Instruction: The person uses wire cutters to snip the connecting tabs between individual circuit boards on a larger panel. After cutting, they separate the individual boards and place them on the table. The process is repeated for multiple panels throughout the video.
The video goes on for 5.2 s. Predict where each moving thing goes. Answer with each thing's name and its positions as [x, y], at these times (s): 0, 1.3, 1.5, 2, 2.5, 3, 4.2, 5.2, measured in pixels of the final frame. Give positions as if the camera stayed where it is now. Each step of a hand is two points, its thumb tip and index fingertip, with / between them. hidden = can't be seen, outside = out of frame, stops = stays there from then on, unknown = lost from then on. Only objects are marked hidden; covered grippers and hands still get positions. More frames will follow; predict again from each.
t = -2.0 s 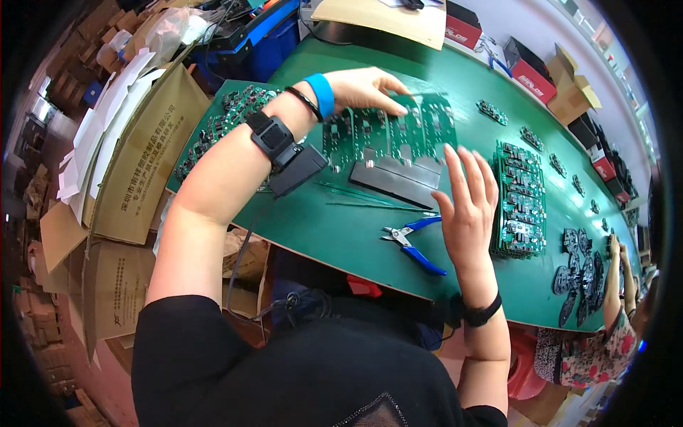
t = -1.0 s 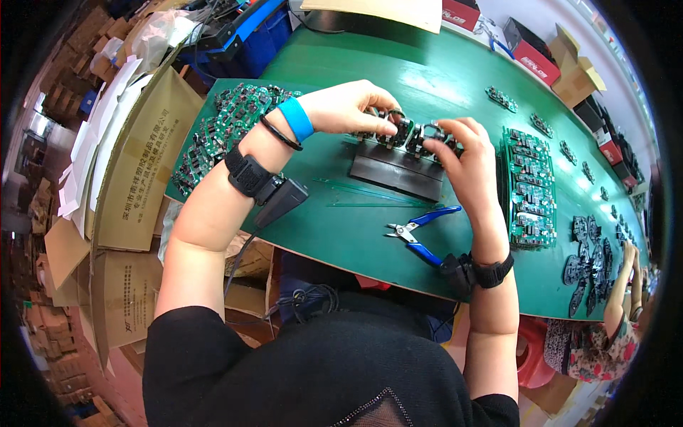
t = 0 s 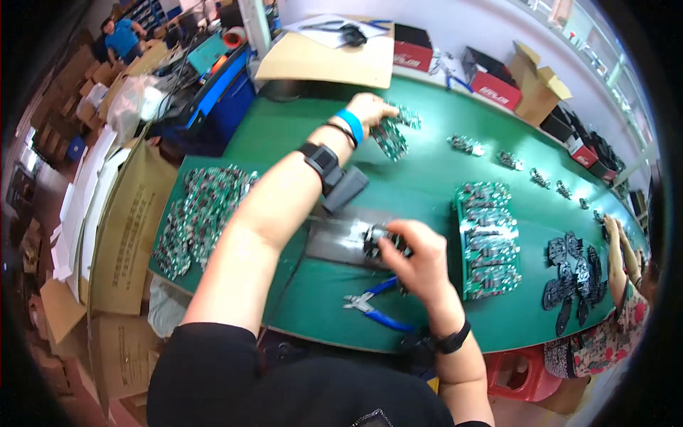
green four-board circuit panel: [489, 237] [489, 237] [489, 237] [489, 237] [489, 237] [489, 237] [483, 227] [298, 255]
small green circuit board: [404, 117] [444, 138] stops
small green circuit board: [388, 141] [384, 123] stops
small green circuit board: [376, 241] [387, 244] [365, 138] [328, 115] [328, 118] stops
small green circuit board: [401, 248] [453, 206] [437, 218] [421, 211] [324, 102] [266, 116] [266, 156] [266, 156]
left hand: [397, 112]/[392, 113] [387, 250]/[418, 224] [359, 131]/[361, 115] [336, 108]/[328, 103] [320, 108]/[318, 85] [257, 115]/[255, 115] [352, 274]/[358, 259] [260, 231]/[296, 215]
right hand: [382, 242]/[389, 228] [398, 232]/[412, 215] [408, 230]/[425, 204] [407, 233]/[423, 205] [390, 242]/[401, 218] [401, 246]/[398, 239] [471, 251]/[502, 207] [378, 323]/[395, 254]

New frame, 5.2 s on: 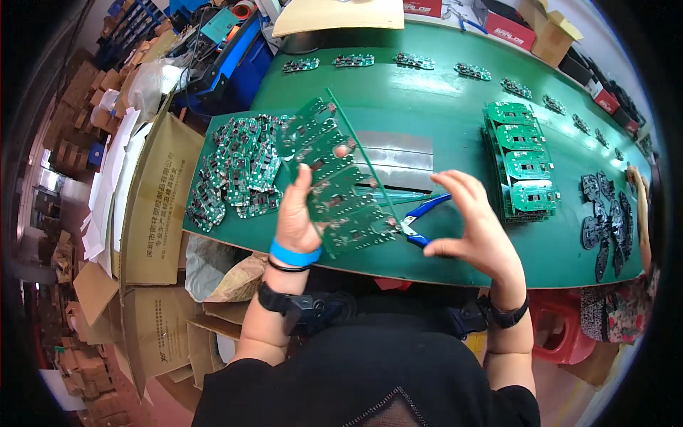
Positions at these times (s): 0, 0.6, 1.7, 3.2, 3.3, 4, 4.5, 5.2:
blue-handled wire cutters: [419, 223] [448, 196] [407, 182] [411, 181] [413, 178] [415, 197] [394, 202] [393, 202]
green four-board circuit panel: [339, 179] [351, 207] [360, 212] [354, 219] [354, 219] [338, 214] [351, 203] [350, 204]
left hand: [298, 162]/[333, 145] [315, 182]/[352, 171] [338, 195]/[358, 175] [336, 196]/[356, 181] [334, 196]/[353, 181] [293, 183]/[351, 171] [313, 179]/[350, 168] [317, 180]/[346, 164]
right hand: [426, 253]/[437, 175] [445, 227]/[438, 186] [429, 211]/[419, 158] [435, 203]/[425, 161] [438, 201]/[428, 158] [433, 220]/[428, 173] [423, 223]/[407, 177] [419, 226]/[405, 177]

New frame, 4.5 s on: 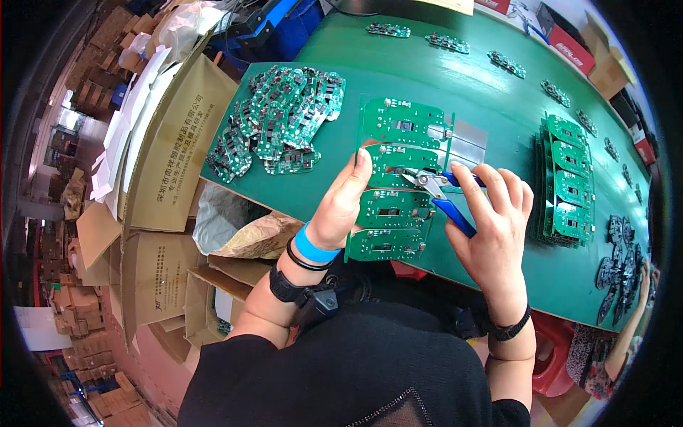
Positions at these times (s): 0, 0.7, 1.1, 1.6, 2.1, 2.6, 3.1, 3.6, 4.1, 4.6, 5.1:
blue-handled wire cutters: [441, 190] [439, 190] [440, 189] [469, 183] [452, 186] [431, 205] [429, 207] [427, 206] [458, 188] [467, 188] [426, 226]
green four-board circuit panel: [397, 181] [397, 183] [398, 182] [373, 184] [375, 184] [389, 167] [392, 165] [388, 163] [373, 187] [379, 177] [381, 152]
left hand: [358, 146]/[397, 143] [363, 148]/[394, 138] [367, 149]/[398, 140] [327, 143]/[387, 143] [331, 145]/[394, 140] [341, 126]/[392, 127] [359, 128]/[394, 120] [351, 125]/[387, 119] [329, 144]/[390, 142] [330, 135]/[393, 131] [330, 111]/[390, 115]
right hand: [461, 219]/[459, 167] [457, 221]/[457, 167] [455, 219]/[457, 169] [475, 212]/[483, 169] [462, 213]/[469, 167] [446, 236]/[448, 185] [451, 234]/[446, 184] [447, 234]/[441, 187] [466, 216]/[472, 174] [472, 213]/[484, 170] [442, 255]/[439, 203]

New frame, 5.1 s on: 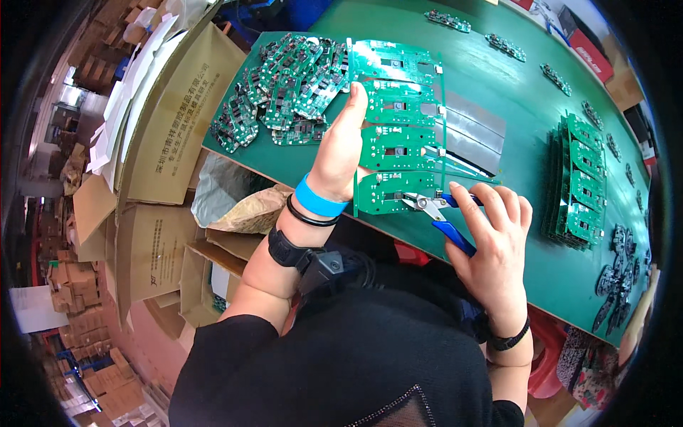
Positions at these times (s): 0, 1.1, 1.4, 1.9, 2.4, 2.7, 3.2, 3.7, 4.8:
blue-handled wire cutters: [441, 210] [437, 208] [437, 207] [437, 205] [435, 205] [435, 206] [479, 179] [473, 191] [492, 213]
green four-board circuit panel: [399, 128] [400, 125] [400, 124] [396, 122] [392, 121] [392, 121] [383, 161] [390, 171] [461, 66]
right hand: [454, 242]/[457, 187] [454, 238]/[455, 182] [455, 236]/[454, 183] [453, 233]/[453, 183] [453, 234]/[453, 181] [452, 235]/[451, 186] [482, 208]/[492, 168] [470, 216]/[487, 174] [451, 176]/[451, 173]

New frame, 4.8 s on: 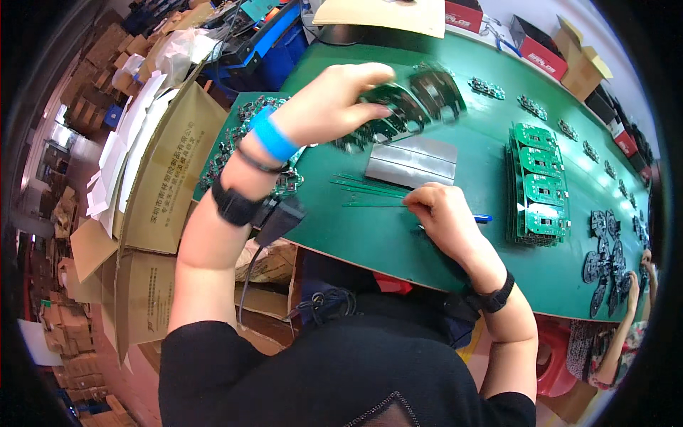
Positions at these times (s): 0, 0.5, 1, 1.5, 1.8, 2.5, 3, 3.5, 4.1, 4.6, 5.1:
green four-board circuit panel: [400, 110] [422, 138] [427, 138] [429, 142] [415, 129] [390, 139] [385, 133] [420, 123] [421, 130] [419, 133] hidden
thin green panel edge strip: hidden hidden hidden hidden hidden [395, 169] [384, 185] [384, 185] [418, 196] [388, 217] [388, 217]
left hand: [387, 113]/[393, 82] [421, 130]/[436, 118] [428, 130]/[441, 117] [437, 134]/[441, 122] [435, 114]/[442, 96] [409, 103]/[413, 110] [400, 96]/[404, 103] [354, 70]/[364, 102] [395, 209]/[404, 194] [422, 111]/[415, 98] [393, 58]/[383, 61]
right hand: [410, 207]/[410, 204] [413, 202]/[412, 199] [414, 202]/[415, 199] [425, 196]/[419, 184] [423, 196]/[418, 186] [445, 172]/[439, 168] [449, 181]/[448, 156] [466, 130]/[468, 120] [453, 139]/[455, 130] [447, 121]/[451, 110] [449, 134]/[452, 124]

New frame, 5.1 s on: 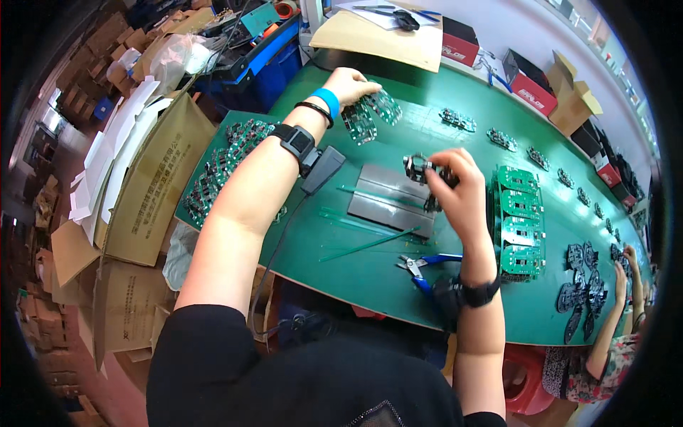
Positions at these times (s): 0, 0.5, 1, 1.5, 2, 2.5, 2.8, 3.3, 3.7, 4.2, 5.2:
green four-board circuit panel: [520, 222] [520, 222] [520, 222] [520, 222] [520, 222] [520, 222] [520, 222] [520, 222] [518, 209] [522, 207] [338, 216]
small green circuit board: [384, 107] [413, 96] [419, 104] stops
small green circuit board: [360, 124] [393, 122] [350, 94] [369, 90] stops
small green circuit board: [417, 169] [429, 201] [420, 210] [431, 205] [314, 83] [324, 83] stops
small green circuit board: [441, 184] [447, 222] [440, 229] [443, 227] [439, 233] [431, 219] [367, 165] [273, 183] hidden hidden hidden
thin green panel edge strip: [382, 200] [382, 200] [382, 200] [382, 200] [382, 200] [382, 200] [382, 200] [379, 200] [381, 199] [392, 231] [405, 235]
left hand: [381, 89]/[371, 91] [398, 93]/[390, 94] [341, 66]/[341, 75] [433, 208]/[450, 186] [301, 74]/[298, 78] [430, 198]/[435, 167] [364, 183]/[373, 151] [277, 190]/[275, 162] [316, 191]/[315, 180] [346, 219]/[350, 215] [306, 188]/[351, 186]
right hand: [430, 172]/[434, 162] [438, 208]/[442, 197] [429, 217]/[432, 206] [441, 206]/[447, 192] [436, 209]/[438, 207] [438, 203]/[443, 191] [410, 226]/[415, 191] [429, 234]/[431, 214] [501, 238]/[536, 200] [505, 240]/[544, 201] [431, 291]/[446, 259]

